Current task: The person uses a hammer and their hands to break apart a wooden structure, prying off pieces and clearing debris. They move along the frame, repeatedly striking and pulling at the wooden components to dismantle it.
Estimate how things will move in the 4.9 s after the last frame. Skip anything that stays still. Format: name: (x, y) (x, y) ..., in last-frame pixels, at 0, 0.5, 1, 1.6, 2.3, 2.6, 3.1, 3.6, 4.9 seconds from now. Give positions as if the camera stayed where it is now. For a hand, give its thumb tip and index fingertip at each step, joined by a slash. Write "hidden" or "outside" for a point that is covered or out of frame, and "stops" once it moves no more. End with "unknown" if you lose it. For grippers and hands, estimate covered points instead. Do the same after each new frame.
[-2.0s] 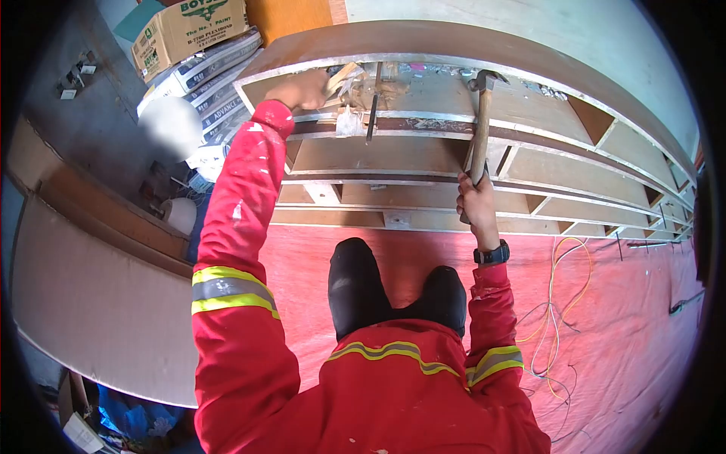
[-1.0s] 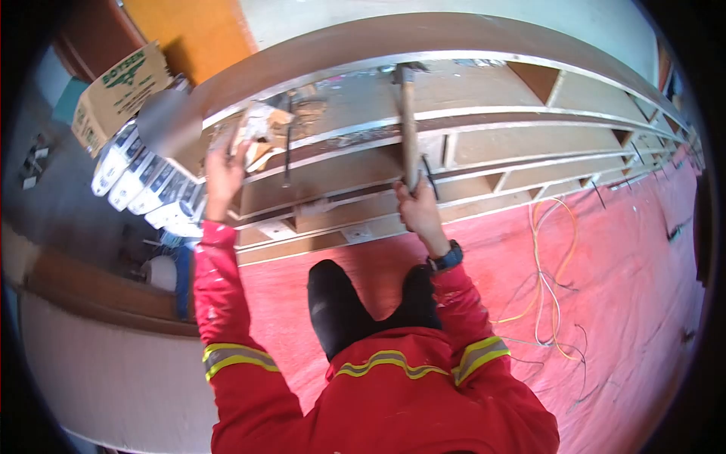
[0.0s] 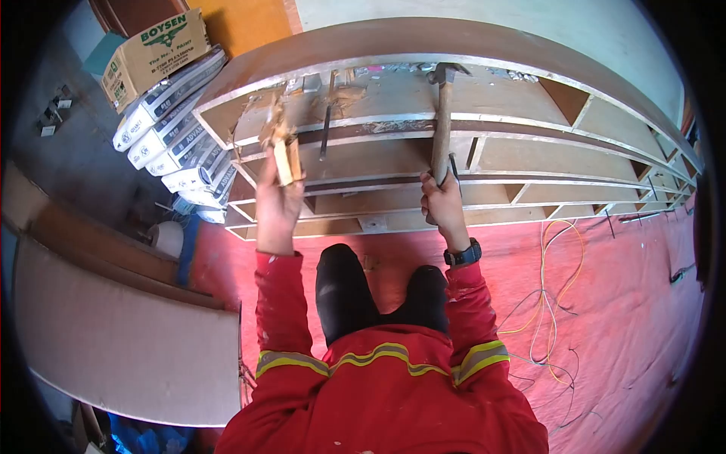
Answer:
claw hammer with wooden handle: (442, 125) (437, 132) (420, 130) (356, 140) (384, 107) (378, 124) (469, 206) (470, 281) (433, 287)
bunch of broken wood scraps: (284, 153) (266, 98) (263, 103) (260, 108) stops
left hand: (270, 153)/(286, 142) (248, 109)/(252, 101) (350, 123)/(361, 125) (345, 135)/(358, 137) (346, 135)/(358, 139) (345, 151)/(361, 137) (335, 142)/(348, 141) (329, 148)/(337, 152) (329, 146)/(343, 142)
right hand: (425, 174)/(427, 177) (423, 175)/(426, 179) (428, 178)/(443, 192) (398, 129)/(392, 102) (430, 121)/(435, 101) (444, 151)/(455, 138) (433, 261)/(439, 242) (449, 329)/(448, 330) (423, 312)/(430, 314)

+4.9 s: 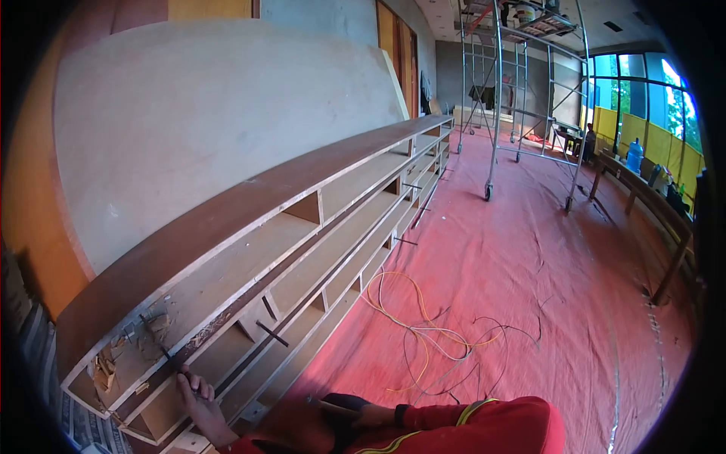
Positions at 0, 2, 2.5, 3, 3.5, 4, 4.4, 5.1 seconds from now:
claw hammer with wooden handle: (338, 409) hidden (338, 401) (343, 402) (353, 397) (353, 395) (351, 400) (348, 400)
left hand: (178, 376)/(184, 367) (93, 316)/(84, 309) (87, 318)/(81, 315) (94, 320)/(91, 316) (104, 343)/(100, 308) (97, 341)/(98, 306) stops
right hand: (353, 427)/(359, 423) (351, 402)/(357, 400) (348, 416)/(355, 413) (353, 418)/(365, 420) (359, 412)/(369, 419) (360, 410)/(370, 417) (358, 413)/(367, 416) (354, 412)/(364, 416)

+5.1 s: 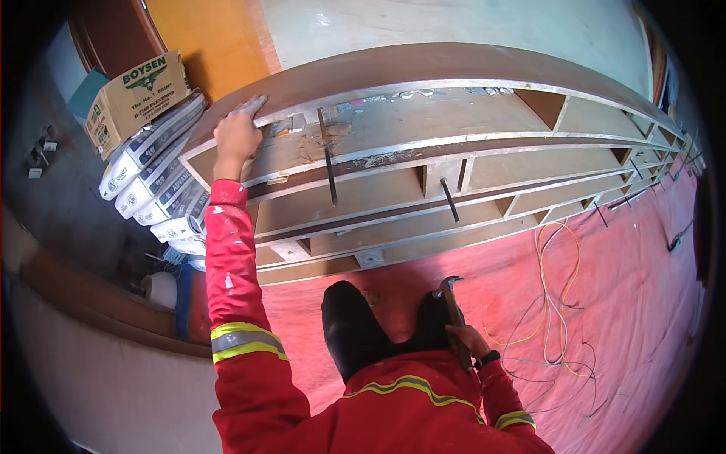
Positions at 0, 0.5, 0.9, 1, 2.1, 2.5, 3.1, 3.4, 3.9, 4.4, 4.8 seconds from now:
claw hammer with wooden handle: (455, 312) (466, 314) (505, 352) (506, 370) (476, 351) hidden hidden hidden hidden hidden hidden
right hand: (449, 327)/(451, 337) (459, 335)/(455, 340) (490, 372)/(496, 376) (489, 392)/(497, 394) (465, 370)/(478, 369) unknown

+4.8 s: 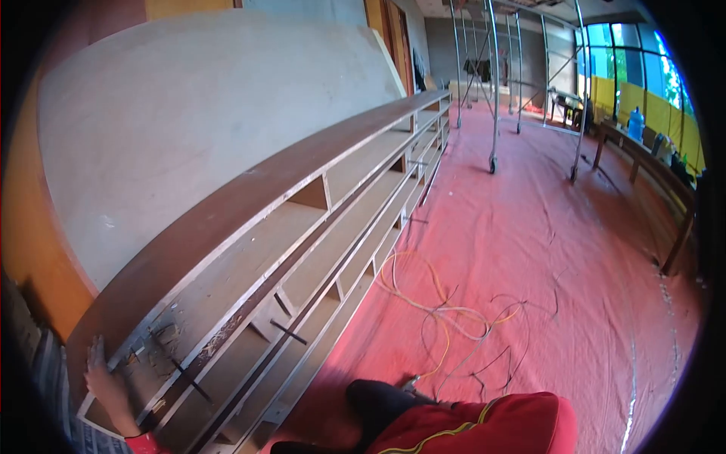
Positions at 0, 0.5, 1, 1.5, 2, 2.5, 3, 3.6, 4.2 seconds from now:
claw hammer with wooden handle: hidden hidden hidden hidden hidden (408, 382) (426, 402) (419, 391) (372, 387)
left hand: (105, 373)/(96, 339) (103, 368)/(99, 333) (109, 362)/(99, 330) (112, 369)/(98, 335) (115, 360)/(97, 335) (108, 366)/(100, 331) (107, 362)/(97, 328) stops

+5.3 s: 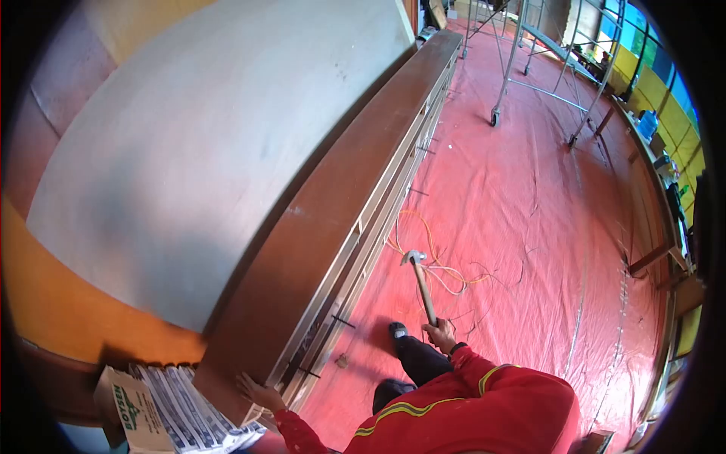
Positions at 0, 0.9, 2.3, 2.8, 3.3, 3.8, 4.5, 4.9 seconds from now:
claw hammer with wooden handle: (424, 289) (394, 186) (407, 143) (406, 122) (373, 111) (416, 115) (508, 151) (533, 133)
long brown wooden box shelf: (335, 199) (335, 199) (373, 169) (384, 160) (373, 153) (364, 156) (355, 135) (374, 121)
left hand: (263, 385)/(242, 374) (288, 317)/(295, 305) (316, 285)/(309, 287) (329, 291)/(325, 297) (285, 279)/(289, 284) (292, 274)/(286, 278) (337, 201)/(319, 203) (356, 181)/(340, 183)
right hand: (425, 326)/(430, 332) (386, 204)/(389, 211) (391, 155)/(394, 162) (394, 138)/(399, 145) (368, 123)/(374, 131) (417, 135)/(421, 140) (506, 166)/(509, 172) (533, 146)/(536, 151)

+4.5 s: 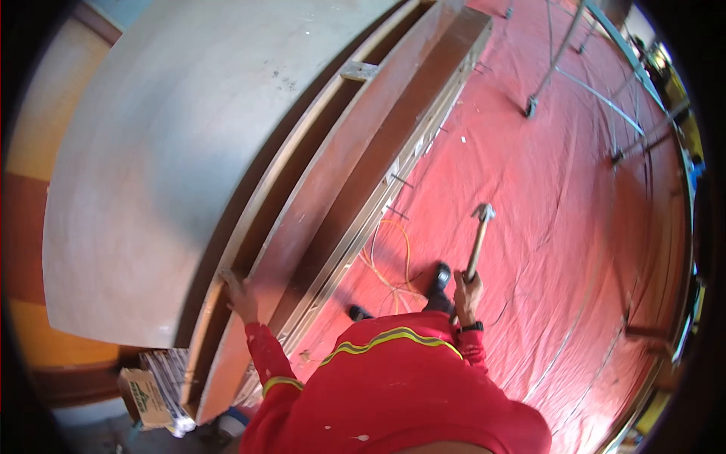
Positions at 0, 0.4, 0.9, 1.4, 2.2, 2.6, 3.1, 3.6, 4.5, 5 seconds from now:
claw hammer with wooden handle: (478, 244) (539, 213) (489, 117) (483, 73) (474, 26) (466, 20) (446, 2) (448, 6) (437, 1) (418, 6)
long brown wooden box shelf: (312, 148) (351, 114) (377, 62) (386, 49) (418, 7) (413, 3) (404, 11) (404, 14) (387, 29) (378, 32)
left hand: (242, 284)/(229, 283) (261, 262)/(246, 264) (377, 90)/(362, 74) (419, 38)/(406, 25) (424, 34)/(419, 33) (427, 32)/(421, 34) (427, 33)/(421, 33) (428, 33)/(421, 35) (418, 17)/(412, 15) (405, 65)/(397, 61)
right hand: (459, 271)/(463, 276) (526, 237)/(530, 244) (484, 135)/(490, 142) (485, 82)/(493, 90) (476, 30)/(483, 34) (463, 25)/(468, 28) (440, 8)/(444, 10) (439, 14)/(444, 10) (435, 5)/(438, 10) (421, 19)/(419, 21)

